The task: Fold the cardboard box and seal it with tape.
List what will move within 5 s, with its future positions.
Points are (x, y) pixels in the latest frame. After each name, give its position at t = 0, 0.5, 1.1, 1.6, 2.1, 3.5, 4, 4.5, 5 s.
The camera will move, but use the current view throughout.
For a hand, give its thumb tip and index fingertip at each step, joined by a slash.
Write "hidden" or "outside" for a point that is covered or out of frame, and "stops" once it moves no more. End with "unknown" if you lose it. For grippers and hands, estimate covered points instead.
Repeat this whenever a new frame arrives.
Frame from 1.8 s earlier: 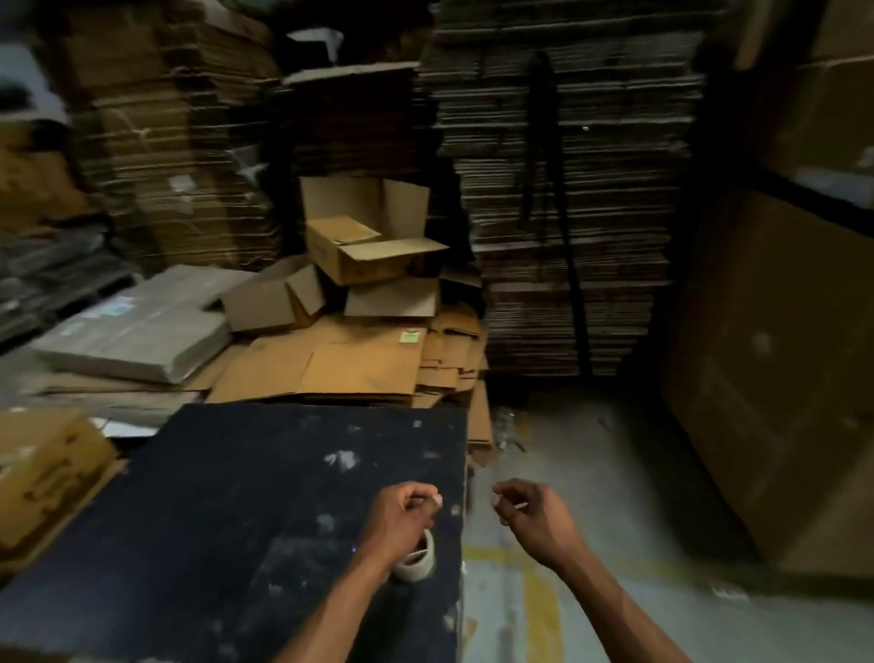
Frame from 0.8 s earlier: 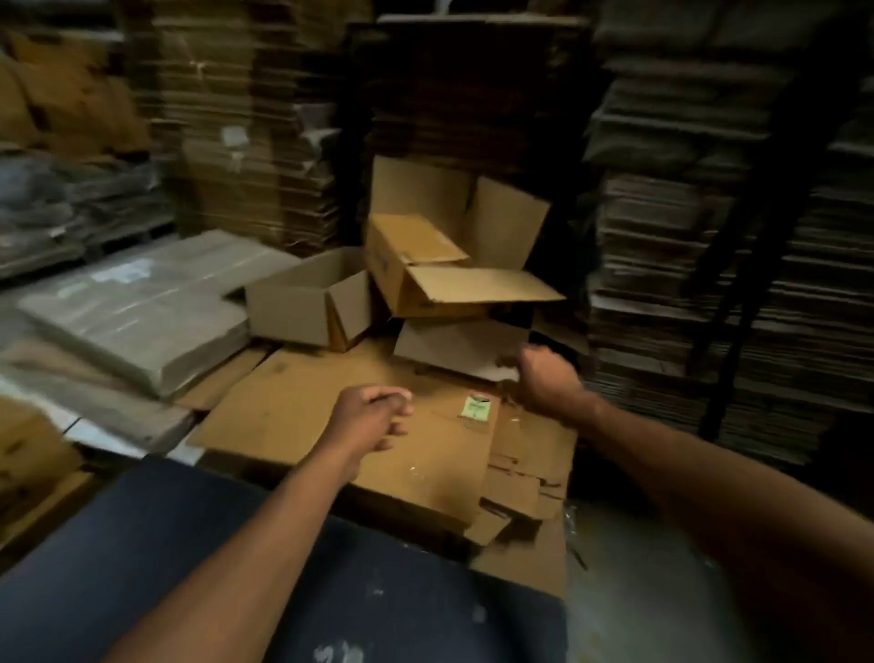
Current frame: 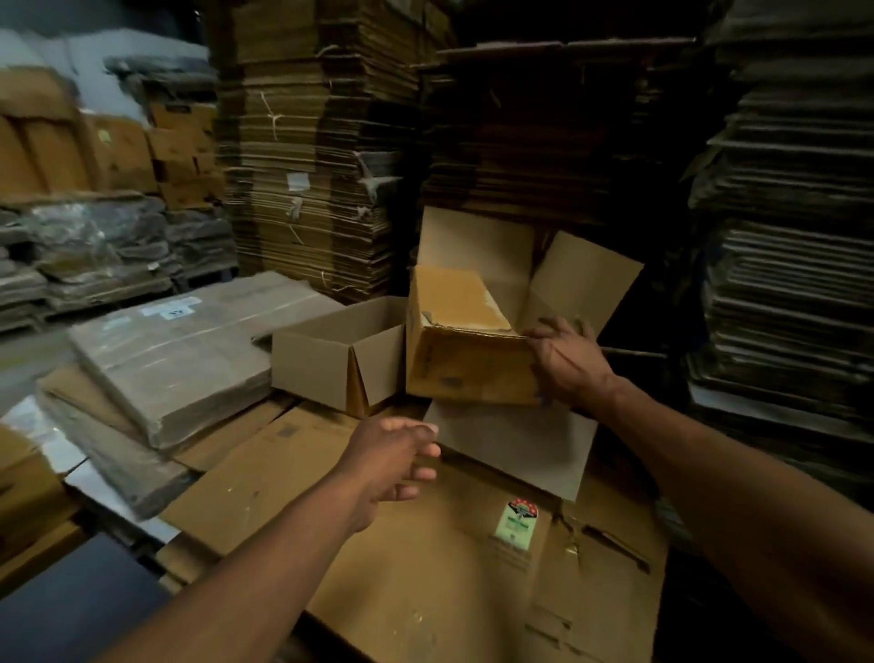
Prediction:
yellow-brown cardboard box: (503, 321) (415, 455) outside outside outside outside outside outside outside
left hand: (431, 426)/(434, 428) (160, 494)/(241, 532) outside outside outside outside/(24, 503) (80, 573)/(127, 458) (7, 606)/(76, 495) outside
right hand: (536, 363)/(524, 348) (243, 558)/(208, 510) unknown

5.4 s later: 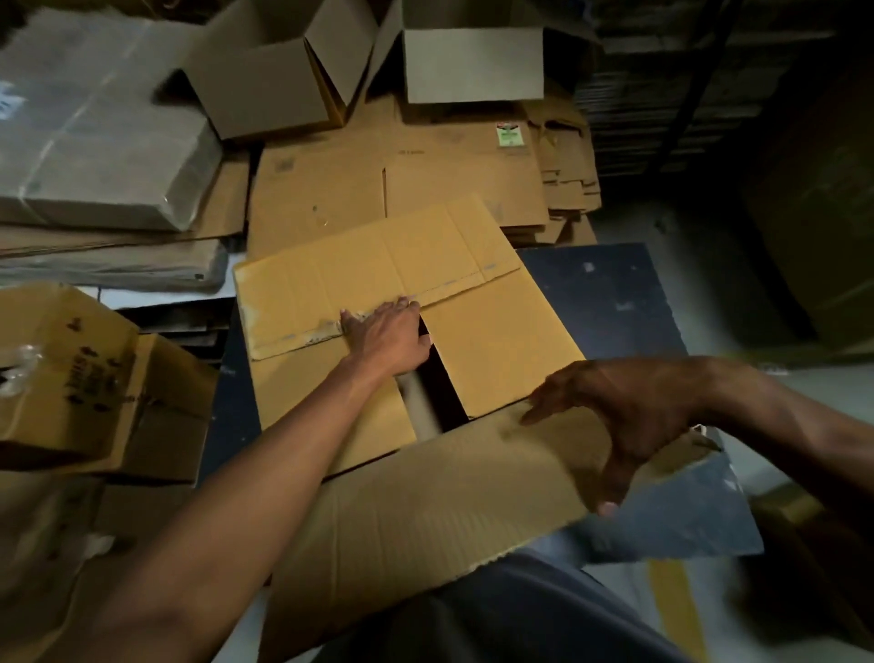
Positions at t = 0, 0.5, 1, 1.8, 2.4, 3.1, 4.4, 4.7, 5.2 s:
yellow-brown cardboard box: (417, 390) (404, 361) (400, 347) (424, 370) (442, 367) (543, 375) (552, 368) (553, 370) (545, 365)
blue tape dispenser with tape roll: (703, 437) (703, 437) (703, 437) (703, 437) (706, 399) (608, 325) (459, 347) (456, 358) (482, 355)
left hand: (429, 337)/(413, 305) (450, 279)/(404, 301) (449, 321)/(430, 299) (516, 350)/(485, 316) (519, 346)/(498, 324) (497, 398)/(434, 339) (413, 334)/(428, 345) (409, 355)/(416, 358) (383, 368)/(396, 377)
right hand: (601, 512)/(516, 422) (543, 391)/(479, 354) (480, 300)/(531, 251) (600, 357)/(599, 342) (686, 387)/(678, 374) (605, 350)/(588, 300) (485, 368)/(463, 319) (481, 379)/(452, 318) (515, 370)/(463, 310)

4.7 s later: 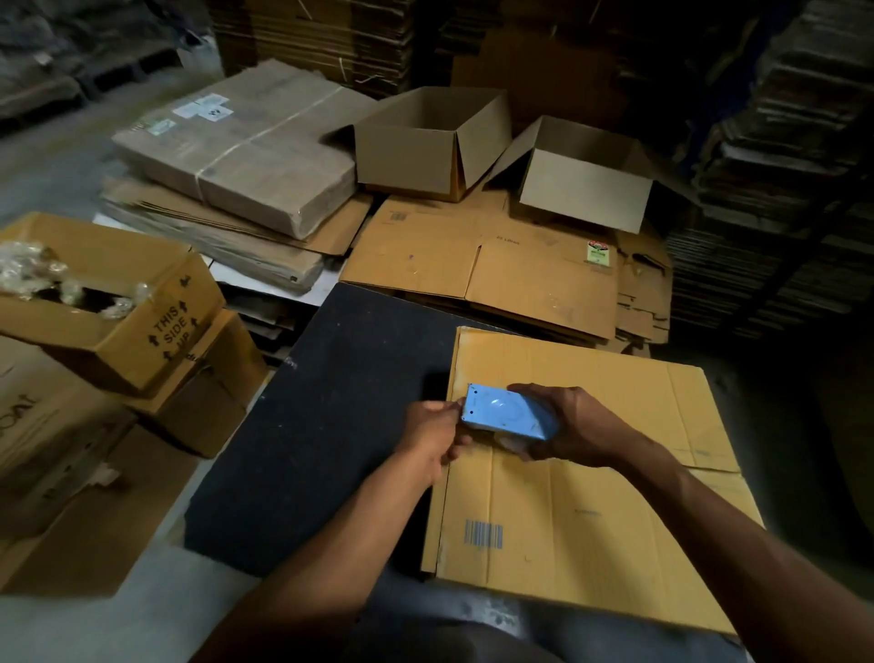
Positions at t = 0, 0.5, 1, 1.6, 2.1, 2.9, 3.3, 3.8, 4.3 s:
yellow-brown cardboard box: (584, 472) (578, 464) (578, 464) (578, 464) (561, 466) (580, 463) (579, 463) (581, 463) (588, 464)
blue tape dispenser with tape roll: (509, 417) (536, 423) (503, 428) (489, 430) (474, 427) (499, 423) (495, 427) (495, 427) (537, 434)
left hand: (462, 403)/(467, 408) (435, 406)/(443, 418) (422, 411)/(425, 425) (435, 420)/(437, 431) (429, 415)/(422, 398) (482, 454)/(437, 404) (485, 452)/(457, 402) (475, 450)/(460, 410) (474, 447)/(460, 412)
right hand: (519, 448)/(510, 385) (554, 453)/(524, 381) (524, 455)/(495, 386) (506, 458)/(482, 387) (471, 451)/(457, 395) (520, 441)/(476, 405) (517, 439)/(475, 410) (518, 437)/(478, 411) (570, 441)/(526, 416)

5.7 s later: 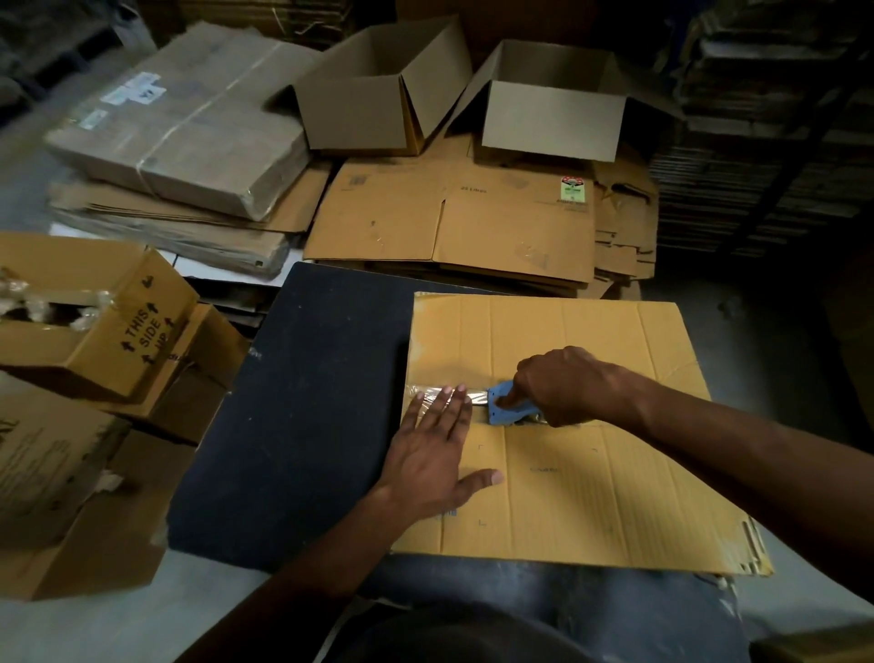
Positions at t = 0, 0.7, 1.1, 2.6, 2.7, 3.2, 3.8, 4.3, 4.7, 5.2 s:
yellow-brown cardboard box: (563, 427) (563, 427) (567, 428) (541, 432) (541, 431) (553, 429) (553, 434) (553, 431) (554, 429) (540, 421)
blue tape dispenser with tape roll: (516, 405) (534, 409) (569, 407) (659, 410) (665, 410) (737, 422) (739, 436) (751, 435) (813, 434) (831, 436)
left hand: (500, 470)/(467, 393) (517, 468)/(481, 395) (515, 464)/(482, 392) (569, 458)/(530, 398) (570, 458)/(532, 398) (613, 468)/(551, 394) (557, 448)/(505, 386) (662, 488)/(612, 405) (668, 486)/(613, 402) (726, 502)/(665, 405)
right hand: (538, 409)/(498, 389) (540, 410)/(501, 389) (577, 407)/(522, 388) (603, 413)/(556, 394) (608, 412)/(561, 392) (666, 419)/(629, 396) (663, 429)/(628, 397) (674, 427)/(639, 393) (751, 426)/(702, 402) (757, 430)/(695, 403)

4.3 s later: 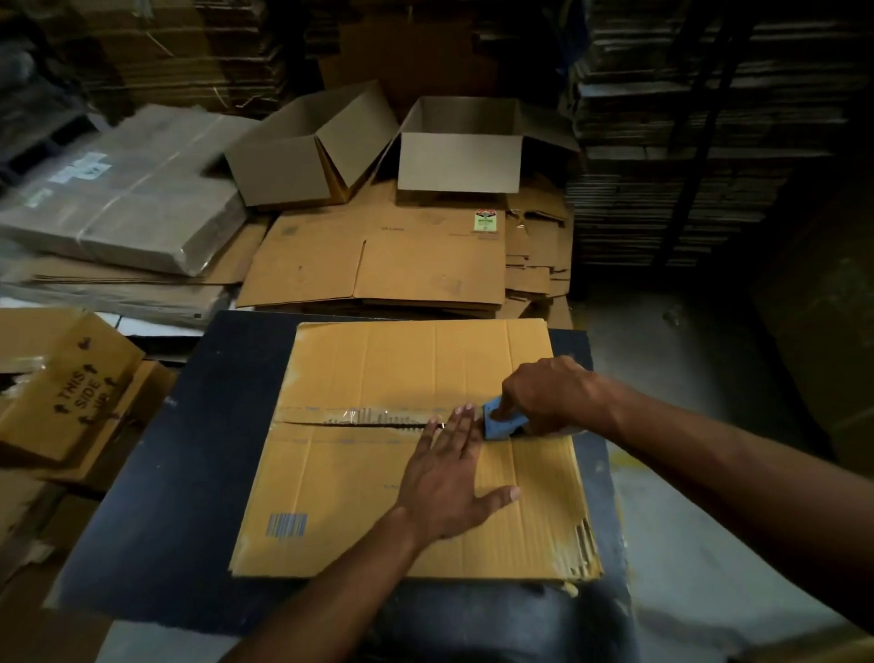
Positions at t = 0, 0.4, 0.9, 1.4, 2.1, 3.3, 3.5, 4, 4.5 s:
yellow-brown cardboard box: (417, 444) (417, 441) (405, 436) (380, 422) (388, 420) (442, 429) (444, 428) (426, 425) (430, 427)
blue tape dispenser with tape roll: (508, 420) (569, 417) (561, 416) (537, 435) (580, 466) (600, 520) stops
left hand: (514, 488)/(476, 414) (518, 486)/(477, 410) (579, 496)/(526, 408) (517, 506)/(486, 414) (518, 511)/(499, 413) (546, 500)/(517, 421) (546, 496)/(517, 421) (548, 503)/(517, 421) (549, 503)/(516, 419)
right hand: (522, 427)/(496, 400) (588, 419)/(552, 401) (591, 422)/(543, 403) (562, 448)/(517, 414) (589, 455)/(578, 439) (588, 502)/(576, 495) (567, 458)/(569, 453) (534, 441)/(522, 440) (545, 438)/(528, 438)

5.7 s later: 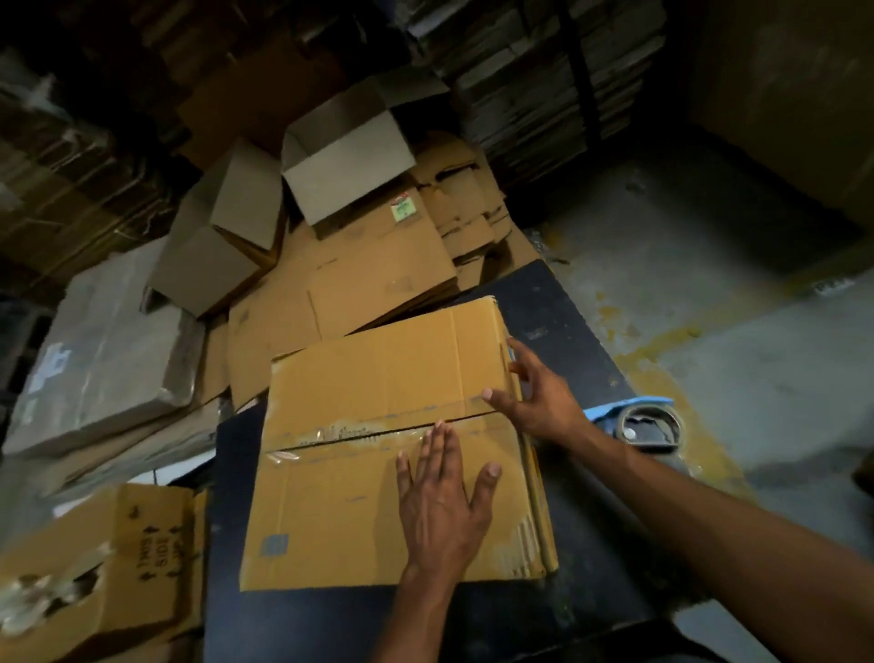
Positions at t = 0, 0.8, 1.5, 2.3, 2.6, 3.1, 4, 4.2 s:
yellow-brown cardboard box: (393, 444) (329, 448) (271, 467) (301, 456) (351, 451) (366, 439) (344, 433) (349, 435)
left hand: (486, 461)/(443, 427) (260, 511)/(253, 475) (255, 497)/(253, 461) (232, 435)/(228, 409) (322, 424)/(305, 398) (492, 479)/(431, 415) (442, 491)/(408, 447) (450, 504)/(410, 452)
right hand: (482, 390)/(511, 334) (236, 544)/(251, 470) (245, 529)/(255, 460) (346, 419)/(360, 367) (424, 358)/(428, 306) (478, 341)/(492, 314) (579, 418)/(564, 382) (634, 424)/(607, 396)

